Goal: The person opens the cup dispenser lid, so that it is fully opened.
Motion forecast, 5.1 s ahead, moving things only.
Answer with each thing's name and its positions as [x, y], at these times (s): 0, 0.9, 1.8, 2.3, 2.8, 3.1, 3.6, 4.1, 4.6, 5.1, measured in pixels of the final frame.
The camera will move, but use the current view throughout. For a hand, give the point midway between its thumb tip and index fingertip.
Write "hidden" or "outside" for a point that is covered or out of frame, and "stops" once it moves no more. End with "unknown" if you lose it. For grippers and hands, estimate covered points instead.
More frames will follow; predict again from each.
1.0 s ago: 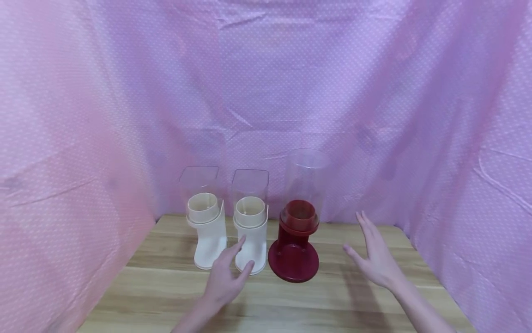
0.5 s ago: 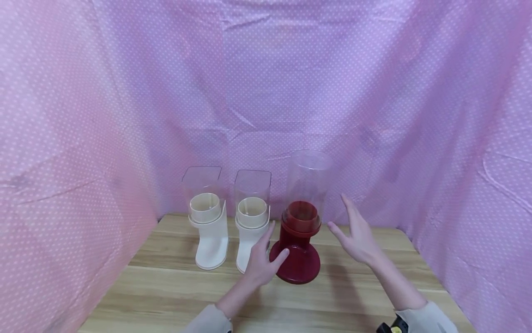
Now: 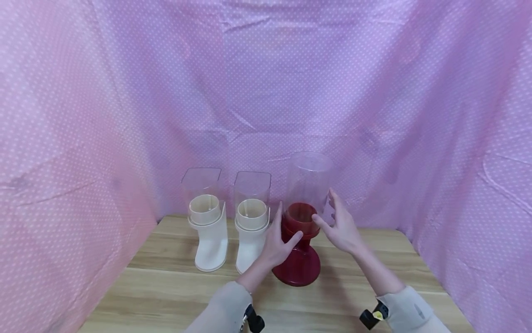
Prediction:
red cup dispenser base: [298, 246] [304, 255] [307, 275] [305, 284] [304, 288] [304, 287] stops
clear cylindrical dispenser lid: [308, 190] [314, 194] [322, 209] [320, 218] [319, 222] [318, 221] stops
left hand: [290, 218] [298, 221] [299, 242] [297, 250] [296, 254] [294, 251] [296, 253] [295, 253] [295, 257] [290, 254]
right hand: [321, 203] [322, 208] [329, 228] [326, 236] [326, 240] stops

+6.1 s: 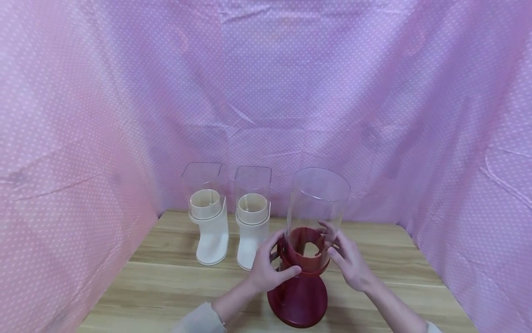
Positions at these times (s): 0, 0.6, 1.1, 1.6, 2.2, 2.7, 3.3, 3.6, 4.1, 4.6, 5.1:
clear cylindrical dispenser lid: [315, 215] [316, 216] [315, 217] [314, 217] [314, 216] [314, 216] [316, 216] [317, 214] [321, 211] [350, 190] [370, 185]
left hand: [294, 250] [291, 252] [298, 257] [299, 259] [301, 257] [302, 259] [301, 261] [300, 261] [301, 261] [300, 258] [299, 257]
right hand: [321, 237] [324, 237] [327, 242] [322, 239] [333, 202] [319, 207] [321, 205] [322, 201] [325, 199] [364, 170] [381, 170]

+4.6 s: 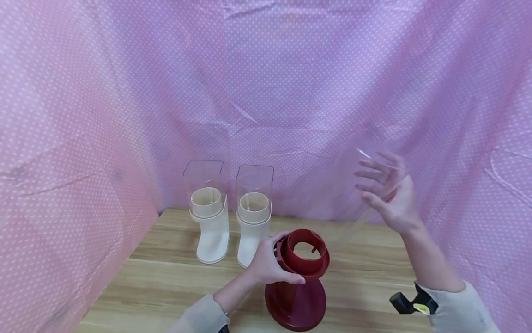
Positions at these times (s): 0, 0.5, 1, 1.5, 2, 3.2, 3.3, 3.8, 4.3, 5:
clear cylindrical dispenser lid: [353, 192] [373, 187] [375, 197] [373, 210] [371, 226] [367, 234] stops
left hand: [301, 259] [300, 258] [300, 258] [300, 259] [300, 260] [303, 246] [307, 246] [312, 247] [316, 242] [313, 241]
right hand: [368, 172] [384, 172] [387, 181] [385, 196] [381, 214] [387, 215] [385, 213] [380, 214] stops

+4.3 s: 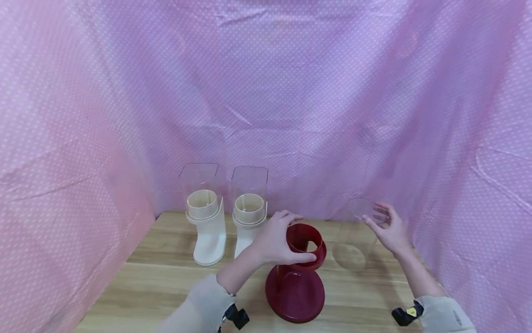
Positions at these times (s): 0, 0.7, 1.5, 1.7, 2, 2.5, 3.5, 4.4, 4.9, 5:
red cup dispenser base: [298, 274] [297, 271] [297, 261] [297, 247] [298, 236] stops
left hand: [309, 239] [306, 238] [306, 229] [305, 215] [304, 205] [304, 205] [239, 189] [235, 195] [238, 193] [240, 194]
right hand: [372, 211] [372, 210] [372, 211] [372, 211] [372, 211] [371, 212] [350, 192] [259, 197] stops

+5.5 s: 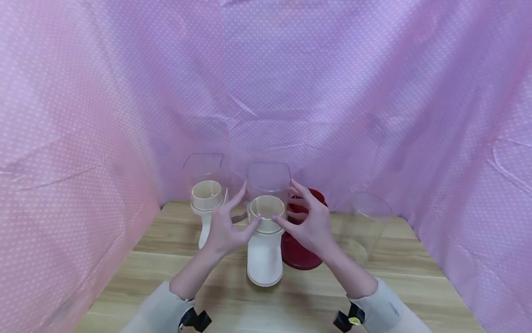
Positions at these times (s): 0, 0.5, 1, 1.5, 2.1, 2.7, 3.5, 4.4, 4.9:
white cup dispenser with clear square lid: [267, 223] [278, 240] [286, 257] [290, 263] [288, 265] [283, 260] [285, 259] [289, 262] [292, 266]
left hand: [251, 201] [263, 219] [271, 236] [270, 241] [266, 233] [266, 239] [269, 245] [275, 249] [276, 249]
right hand: [279, 201] [294, 217] [304, 234] [311, 239] [313, 238] [305, 231] [304, 233] [312, 235] [312, 239]

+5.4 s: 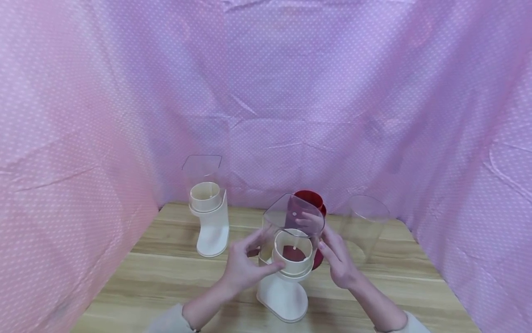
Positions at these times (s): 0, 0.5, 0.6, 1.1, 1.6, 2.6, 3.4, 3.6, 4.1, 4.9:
white cup dispenser with clear square lid: [290, 259] [290, 260] [291, 261] [289, 260] [287, 258] [282, 252] [285, 254] [286, 255] [285, 253] [279, 247]
right hand: [311, 230] [313, 236] [312, 236] [309, 231] [310, 201] [269, 220] [271, 216] [271, 216] [272, 219] [267, 211]

